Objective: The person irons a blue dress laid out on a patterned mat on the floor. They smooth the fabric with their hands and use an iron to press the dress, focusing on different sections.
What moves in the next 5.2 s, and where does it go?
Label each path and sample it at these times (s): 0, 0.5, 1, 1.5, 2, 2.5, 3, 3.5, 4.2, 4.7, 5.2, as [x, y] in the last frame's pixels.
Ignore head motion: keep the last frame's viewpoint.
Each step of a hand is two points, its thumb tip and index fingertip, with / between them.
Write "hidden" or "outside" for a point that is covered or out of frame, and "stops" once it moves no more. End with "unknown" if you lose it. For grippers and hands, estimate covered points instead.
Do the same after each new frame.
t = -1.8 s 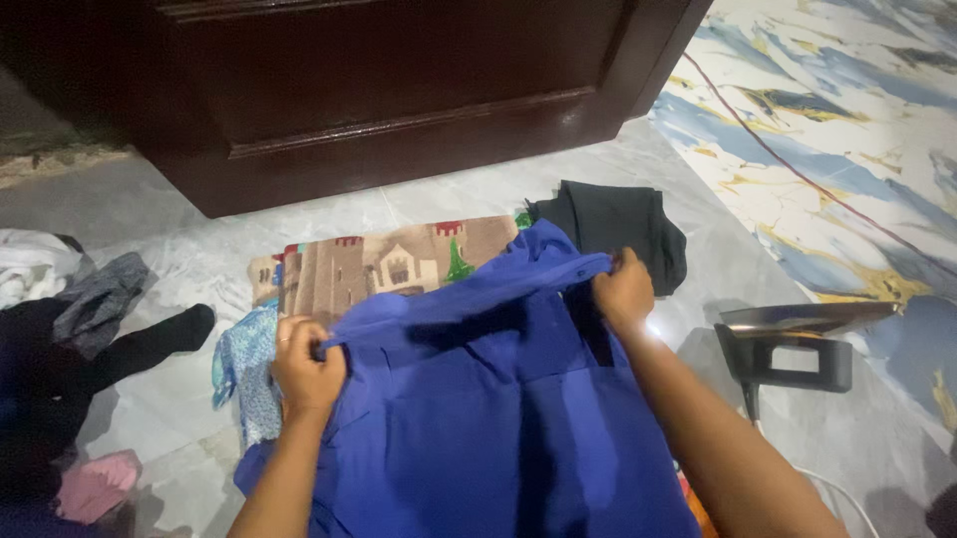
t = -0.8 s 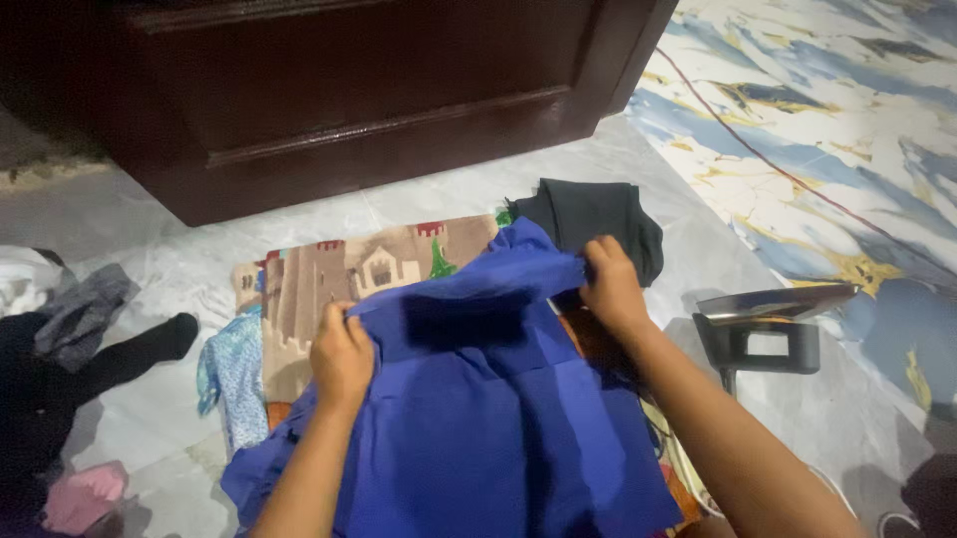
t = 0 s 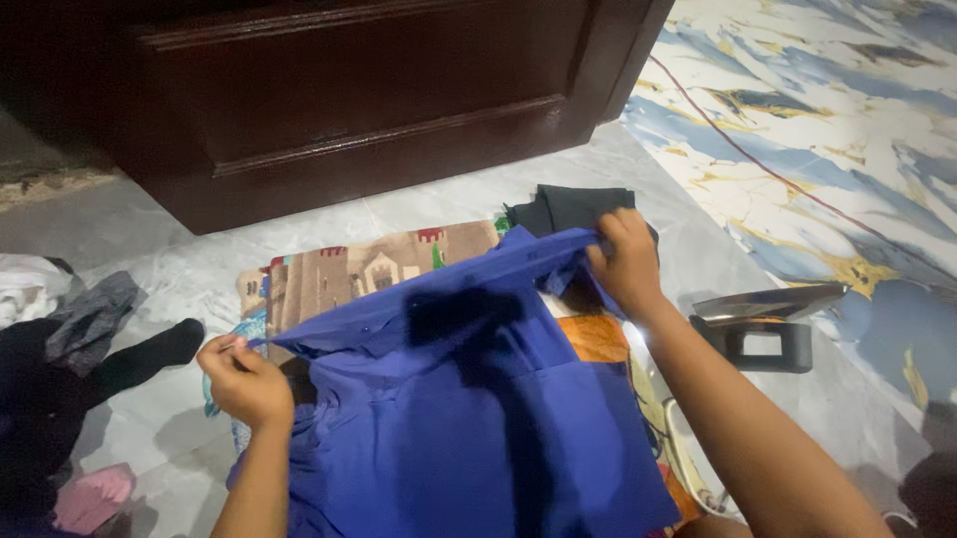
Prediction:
blue dress: [471, 396] [472, 406] [484, 428] [482, 440] [474, 419] [471, 407] [473, 391] [473, 393] [467, 386] [467, 364] [471, 362]
left hand: [238, 343]/[229, 342] [371, 347]/[358, 334] [454, 370]/[410, 323] [454, 301]/[435, 309] [337, 271]/[320, 273] [396, 316]/[353, 306] [387, 313]/[350, 303] [390, 331]/[354, 298] [415, 344]/[395, 295] [415, 350]/[397, 307] [428, 350]/[423, 292]
right hand: [595, 248]/[604, 235] [554, 368]/[569, 339] [527, 242]/[521, 241] [484, 231]/[473, 187] [529, 316]/[543, 269] [549, 298]/[580, 282] [587, 276]/[592, 282] [571, 290]/[594, 252] [515, 332]/[521, 287] [515, 337]/[526, 290] [505, 337]/[501, 293]

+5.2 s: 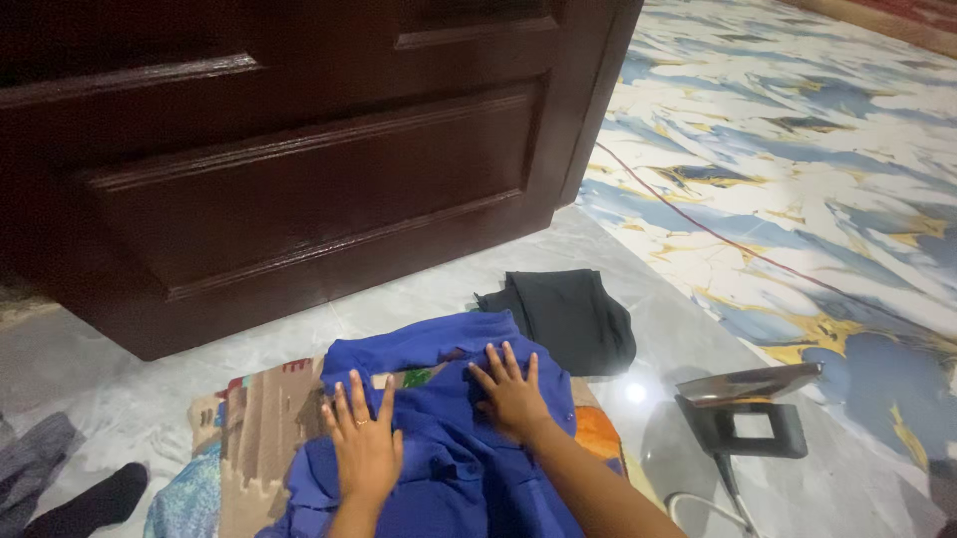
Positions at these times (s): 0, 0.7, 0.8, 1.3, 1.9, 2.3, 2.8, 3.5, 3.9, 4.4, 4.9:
blue dress: [446, 441] [440, 455] [444, 454] [431, 469] [431, 478] [430, 480] [431, 481] [425, 476] [430, 488] stops
left hand: [399, 433]/[390, 374] [357, 428]/[327, 390] [381, 437]/[350, 397] [316, 478]/[306, 447] [267, 464]/[256, 459] [277, 474]/[264, 458] [237, 471]/[227, 463] [194, 514]/[168, 508] [317, 442]/[294, 423] [389, 420]/[370, 406] [375, 429]/[351, 424]
right hand: [479, 409]/[470, 364] [514, 388]/[541, 346] [506, 404]/[530, 358] [522, 418]/[532, 382] [567, 394]/[566, 379] [570, 383]/[572, 368] [574, 382]/[573, 371] [572, 430]/[573, 417] [539, 387]/[549, 367] [516, 354]/[523, 358] [574, 356]/[572, 363]

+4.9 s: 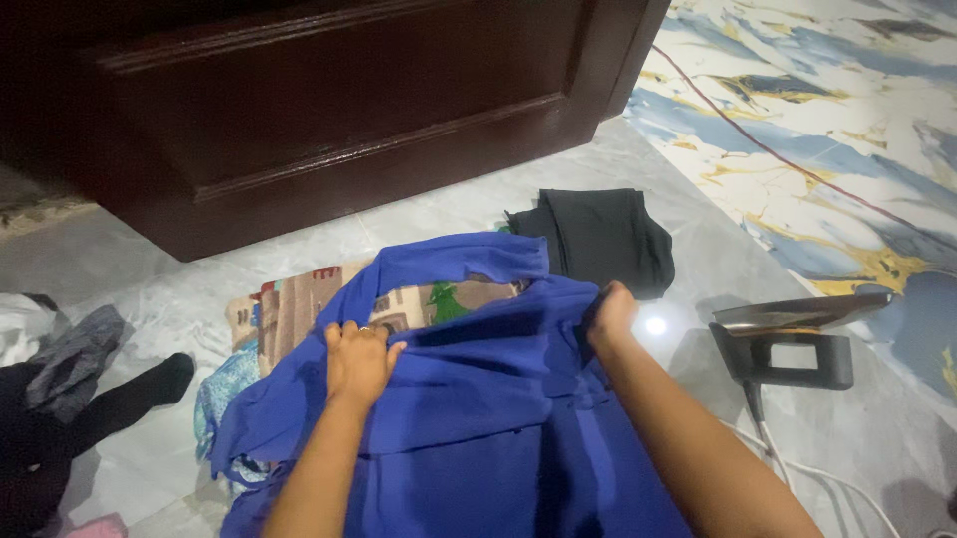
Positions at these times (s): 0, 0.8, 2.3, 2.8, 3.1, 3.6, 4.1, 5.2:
blue dress: [449, 403] [452, 405] [448, 404] [450, 384] [448, 381] [449, 385] [443, 391] [436, 359]
left hand: [403, 345]/[379, 340] [453, 386]/[430, 336] [396, 356]/[398, 335] [436, 375]/[417, 339] [434, 378]/[416, 336] [443, 404]/[422, 360] [412, 410]/[382, 371] [597, 370]/[588, 320]
right hand: [607, 286]/[604, 293] [516, 361]/[534, 309] [564, 305]/[560, 295] [529, 350]/[535, 306] [528, 348]/[535, 305] [521, 387]/[522, 336] [538, 380]/[553, 332] [616, 353]/[662, 312]

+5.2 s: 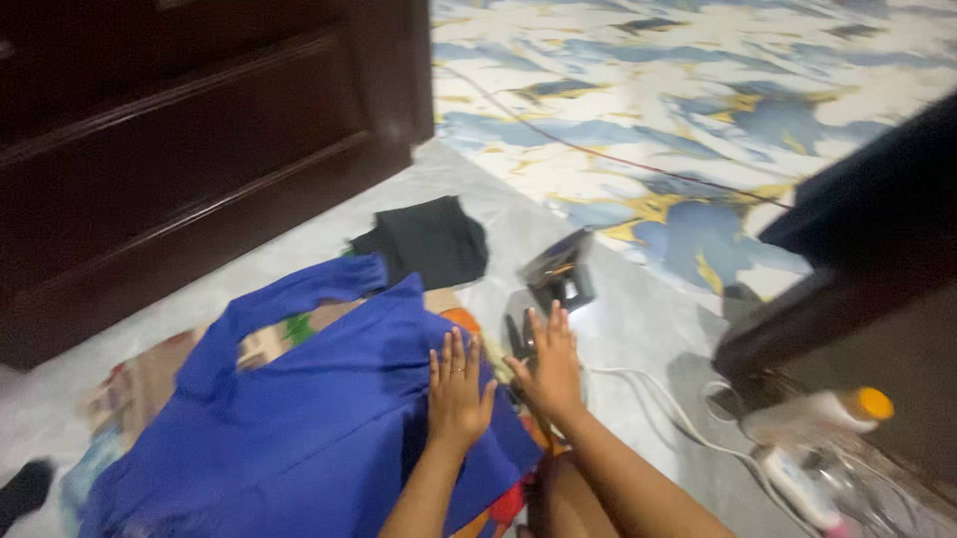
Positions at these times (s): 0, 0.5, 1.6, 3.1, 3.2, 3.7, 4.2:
corded clothes iron: [561, 272] [561, 272] [385, 316] [183, 442] [203, 434] [263, 417] [301, 383]
left hand: [493, 382]/[471, 336] [506, 376]/[489, 329] [381, 418]/[346, 376] [317, 490]/[257, 470] [316, 479]/[255, 470] [343, 446]/[286, 426] [345, 452]/[290, 434]
right hand: [507, 359]/[534, 309] [513, 335]/[566, 299] [426, 304]/[450, 270] [274, 423]/[291, 391] [291, 415]/[310, 388] [326, 407]/[344, 374] [347, 370]/[371, 348]

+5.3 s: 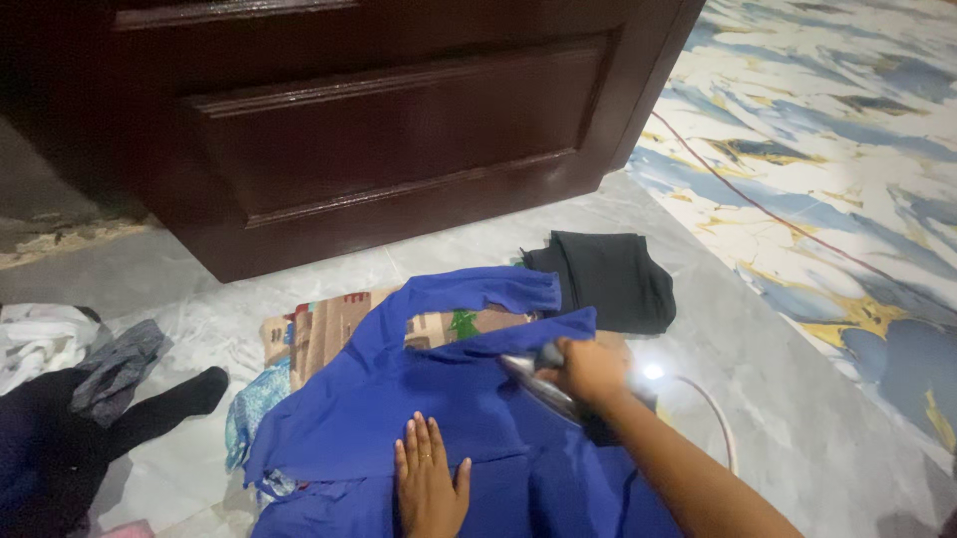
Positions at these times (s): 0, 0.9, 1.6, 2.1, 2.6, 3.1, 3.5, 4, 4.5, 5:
corded clothes iron: [568, 386] [576, 397] [564, 382] [575, 392] [600, 386] [560, 384] [557, 376] [540, 387] [547, 379] [531, 393]
left hand: [467, 460]/[427, 417] [492, 428]/[458, 389] [499, 412]/[463, 373] [494, 416]/[463, 378] [490, 418]/[459, 379] [488, 424]/[458, 384] [486, 419]/[445, 385] [492, 424]/[439, 390] [490, 434]/[432, 398] [500, 435]/[454, 390]
right hand: [539, 378]/[562, 359] [553, 388]/[576, 371] [544, 361]/[555, 356] [552, 364]/[578, 358] [580, 358]/[606, 350] [536, 359]/[562, 353] [540, 361]/[561, 350] [512, 377]/[535, 366] [530, 380]/[545, 360] [498, 384]/[522, 369]

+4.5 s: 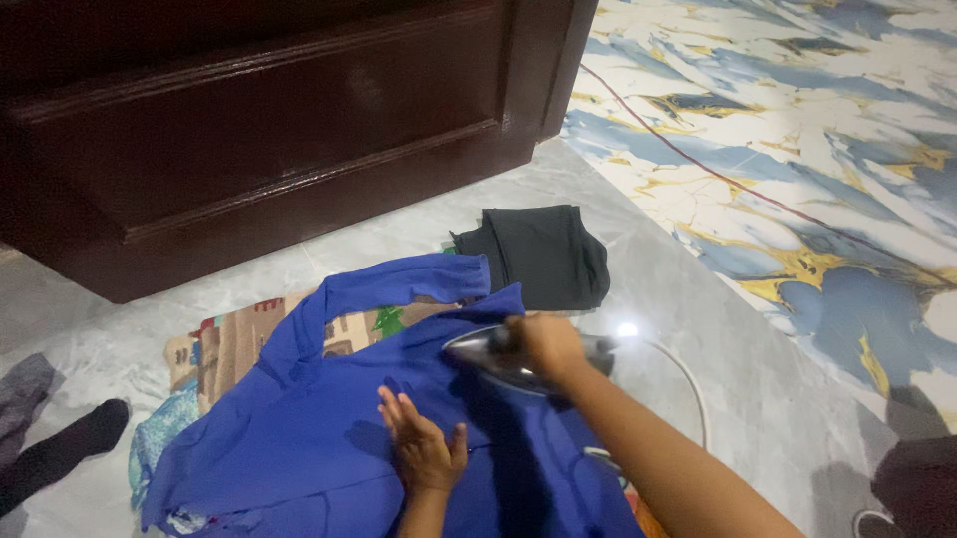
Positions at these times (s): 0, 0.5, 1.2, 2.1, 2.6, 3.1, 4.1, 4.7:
corded clothes iron: [517, 357] [502, 373] [571, 370] [545, 400] [546, 393] [560, 361] [550, 395] [596, 351]
left hand: [463, 421]/[399, 392] [473, 420]/[421, 381] [476, 416]/[444, 369] [486, 394]/[450, 362] [495, 410]/[466, 373] [496, 410]/[456, 373] [514, 418]/[475, 373] [525, 421]/[494, 378]
right hand: [500, 361]/[514, 338] [468, 368]/[491, 350] [544, 352]/[571, 337] [516, 387]/[544, 369] [520, 365]/[545, 362] [532, 339]/[551, 335] [534, 365]/[555, 356] [603, 336]/[625, 337]

